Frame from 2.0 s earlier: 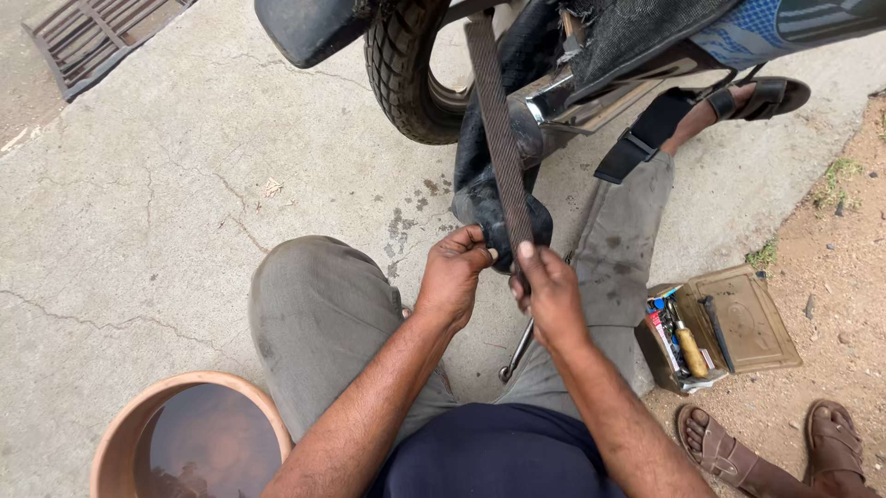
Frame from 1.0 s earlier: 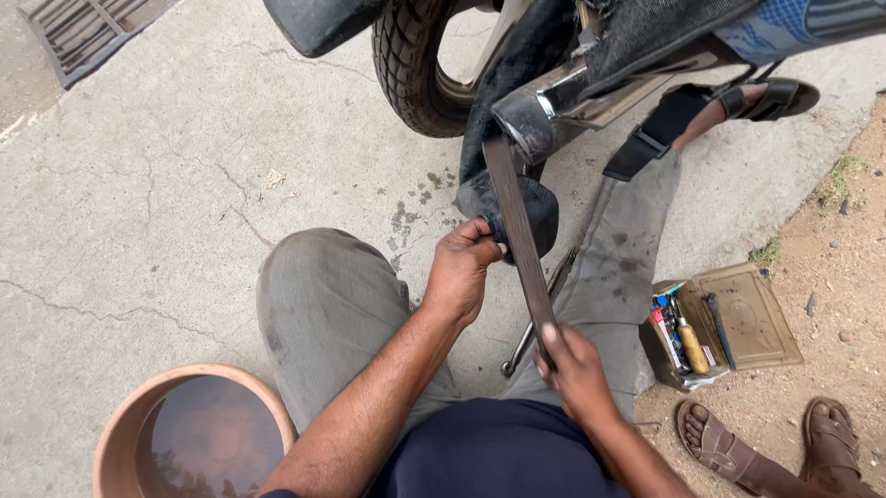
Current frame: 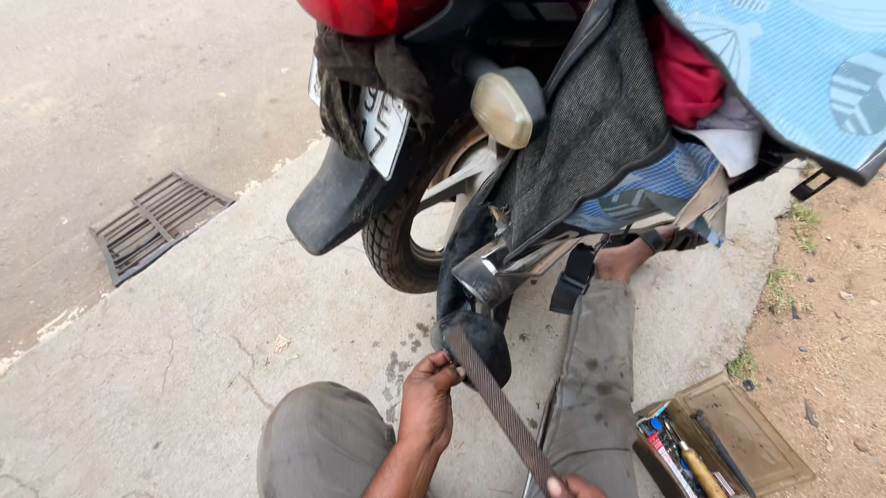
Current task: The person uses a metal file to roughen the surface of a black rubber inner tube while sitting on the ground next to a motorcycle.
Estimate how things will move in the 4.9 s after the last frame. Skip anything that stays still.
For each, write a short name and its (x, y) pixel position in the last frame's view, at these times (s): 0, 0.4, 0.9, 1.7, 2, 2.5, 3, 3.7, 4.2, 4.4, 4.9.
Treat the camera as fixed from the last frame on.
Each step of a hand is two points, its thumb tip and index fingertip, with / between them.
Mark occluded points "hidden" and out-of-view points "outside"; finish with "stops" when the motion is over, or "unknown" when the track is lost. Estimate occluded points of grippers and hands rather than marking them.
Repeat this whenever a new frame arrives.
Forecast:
long flat metal file: (507, 419) (472, 315) (455, 314) (483, 397) (454, 336) (478, 377) (506, 411) (474, 342) (502, 396) (457, 277) (466, 311)
black rubber inner tube: (468, 321) (460, 330) (458, 332) (465, 343) (469, 340) (474, 336) (464, 323) (446, 307) (446, 315) stops
left hand: (458, 369)/(459, 352) (465, 374)/(461, 361) (461, 378)/(460, 364) (451, 386)/(452, 367) (462, 387)/(465, 376) (464, 379)/(464, 369) (459, 363)/(464, 351) (462, 359)/(463, 349) (460, 362)/(459, 346) (461, 361)/(460, 346) (463, 358)/(462, 353)
right hand: (542, 464)/(534, 467) (504, 384)/(505, 409) (492, 380)/(490, 404) (515, 423)/(512, 429) (485, 390)/(486, 415) (508, 419)/(508, 444) (544, 468)/(544, 492) (507, 413)/(505, 436) (536, 460)/(533, 487) (495, 364)/(492, 387) (494, 390)/(493, 414)

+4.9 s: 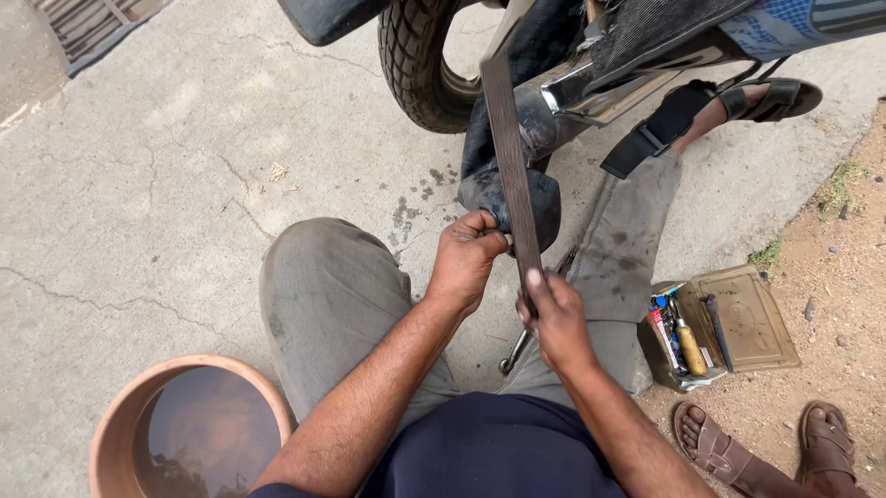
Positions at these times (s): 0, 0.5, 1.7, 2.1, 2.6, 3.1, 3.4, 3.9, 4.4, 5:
long flat metal file: (515, 183) (530, 256) (513, 251) (533, 286) (524, 229) (501, 168) (521, 306) (527, 209) (539, 215) (514, 228)
black rubber inner tube: (494, 183) (490, 181) (504, 194) (509, 195) (510, 206) (506, 199) (516, 203) (506, 201) (505, 184) (492, 177)
left hand: (507, 236)/(508, 230) (508, 238)/(506, 234) (504, 251)/(509, 240) (490, 246)/(491, 233) (498, 246)/(501, 234) (496, 253)/(501, 239) (493, 253)/(501, 236) (497, 253)/(499, 227) (507, 246)/(498, 221) (506, 241)/(504, 229)
right hand: (533, 274)/(526, 296) (553, 330)/(545, 351) (536, 320)/(530, 337) (568, 351)/(560, 368) (557, 302)/(555, 325) (532, 249)/(528, 273) (554, 352)/(551, 372) (559, 284)/(551, 303) (576, 293)/(562, 314) (544, 308)/(534, 323)

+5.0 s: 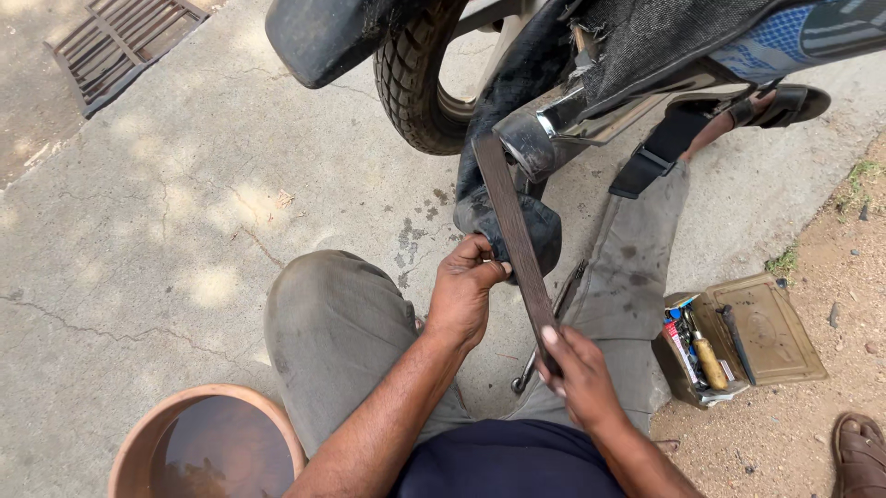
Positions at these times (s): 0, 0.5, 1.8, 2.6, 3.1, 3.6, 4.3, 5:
long flat metal file: (518, 252) (553, 315) (521, 182) (591, 302) (563, 273) (538, 199) (536, 292) (533, 317)
black rubber inner tube: (491, 205) (503, 206) (497, 218) (516, 211) (508, 216) (496, 209) (515, 213) (519, 217)
left hand: (509, 269)/(505, 258) (508, 268)/(509, 255) (511, 267)/(507, 258) (527, 262)/(524, 239) (509, 266)/(508, 249) (505, 258)/(503, 243) (495, 258)/(496, 241) (499, 268)/(502, 252)
right hand: (551, 335)/(541, 350) (586, 384)/(577, 403) (550, 280)/(541, 301) (595, 343)/(586, 364) (593, 351)/(585, 372) (572, 294)/(566, 318) (577, 357)/(573, 380) (566, 379)/(554, 391)

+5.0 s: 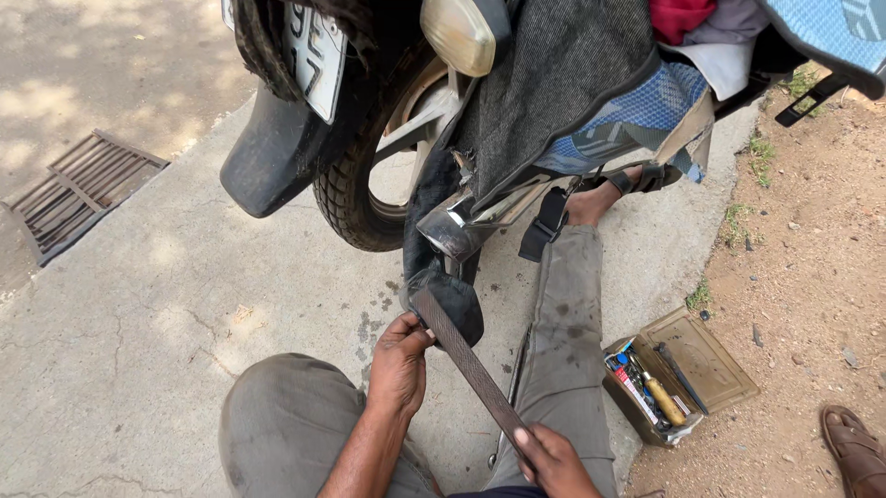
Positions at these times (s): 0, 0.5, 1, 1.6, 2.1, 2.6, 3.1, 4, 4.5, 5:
long flat metal file: (478, 375) (482, 372) (468, 324) (431, 294) (426, 335) (358, 342) (395, 285) (492, 340) (441, 257) (435, 248)
black rubber inner tube: (440, 284) (447, 294) (441, 299) (437, 303) (438, 314) (423, 309) (428, 323) (427, 287) stops
left hand: (431, 332)/(431, 317) (431, 342)/(435, 327) (428, 337)/(431, 314) (420, 342)/(424, 322) (402, 352)/(409, 332) (396, 374)/(398, 357) (405, 369)/(411, 350) (432, 340)/(430, 324) (434, 340)/(439, 316) (439, 337)/(441, 318)
right hand: (518, 430)/(510, 445) (530, 423)/(533, 447) (513, 386)/(518, 410) (480, 358)/(481, 384) (470, 393)/(474, 417) (430, 343)/(436, 349) (449, 314)/(452, 329) (539, 412)/(535, 421) (484, 341)/(480, 351) (473, 331)/(471, 349)

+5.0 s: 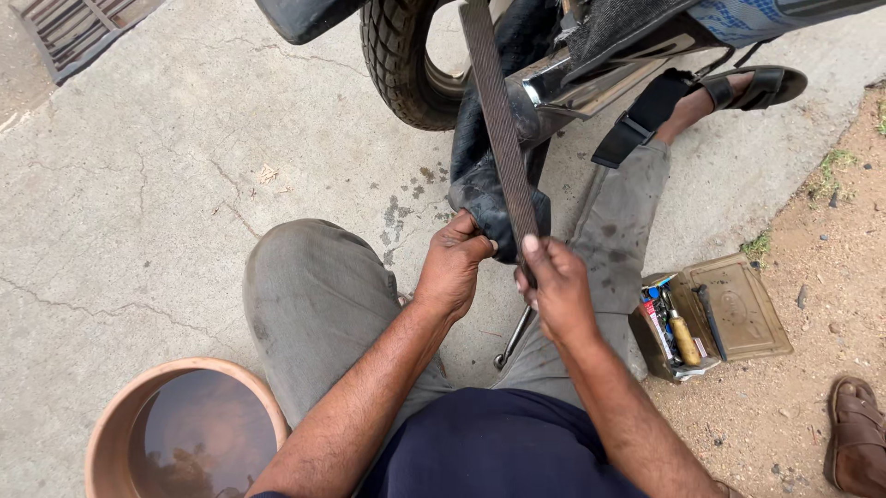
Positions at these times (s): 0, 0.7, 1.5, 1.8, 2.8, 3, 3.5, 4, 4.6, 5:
long flat metal file: (505, 142) (531, 187) (547, 306) (491, 168) (491, 242) (491, 250) (466, 165) (477, 216) (488, 227) (526, 300)
black rubber inner tube: (486, 185) (488, 190) (493, 186) (490, 200) (492, 210) (491, 210) (498, 218) (502, 216) (517, 216) (518, 201)
left hand: (494, 243)/(500, 223) (488, 241)/(499, 217) (494, 248)/(501, 228) (477, 254)/(490, 229) (457, 249)/(468, 227) (455, 248)/(465, 225) (472, 260)/(484, 244) (464, 252)/(473, 231) (484, 257)/(493, 232) (491, 249)/(502, 216)
right hand: (531, 243)/(523, 263) (558, 280)/(551, 300) (575, 372)/(566, 389) (528, 262)/(524, 284) (526, 314)/(521, 312) (526, 329)/(528, 291) (497, 267)/(502, 226) (510, 305)/(512, 266) (525, 319)/(524, 283) (565, 372)/(562, 336)

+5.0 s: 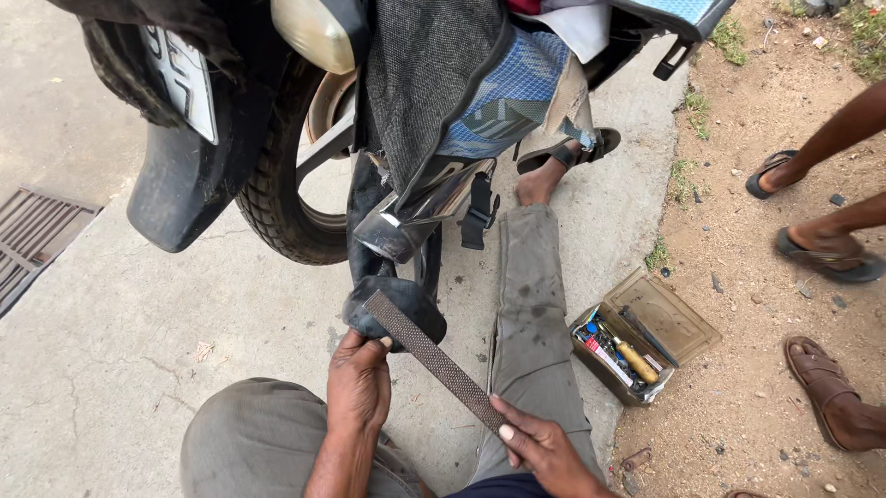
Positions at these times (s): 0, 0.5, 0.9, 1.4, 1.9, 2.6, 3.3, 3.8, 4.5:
long flat metal file: (443, 369) (442, 310) (366, 225) (379, 264) (405, 301) (357, 253) (359, 267) (429, 299) (295, 314)
black rubber inner tube: (390, 290) (372, 282) (373, 280) (377, 293) (361, 284) (357, 289) (381, 295) (377, 289) (371, 275)
left hand: (384, 340)/(383, 308) (388, 328)/(380, 296) (392, 331)/(391, 301) (397, 335)/(399, 311) (386, 335)/(386, 310) (388, 331)/(384, 316) (388, 341)/(386, 318) (373, 337)/(372, 327) (365, 329)/(380, 331)
right hand: (499, 422)/(488, 388) (506, 371)/(494, 338) (429, 307)/(424, 272) (434, 333)/(430, 298) (462, 372)/(457, 338) (415, 328)/(413, 295) (433, 332)/(425, 299) (479, 358)/(483, 367) (376, 321)/(377, 323)

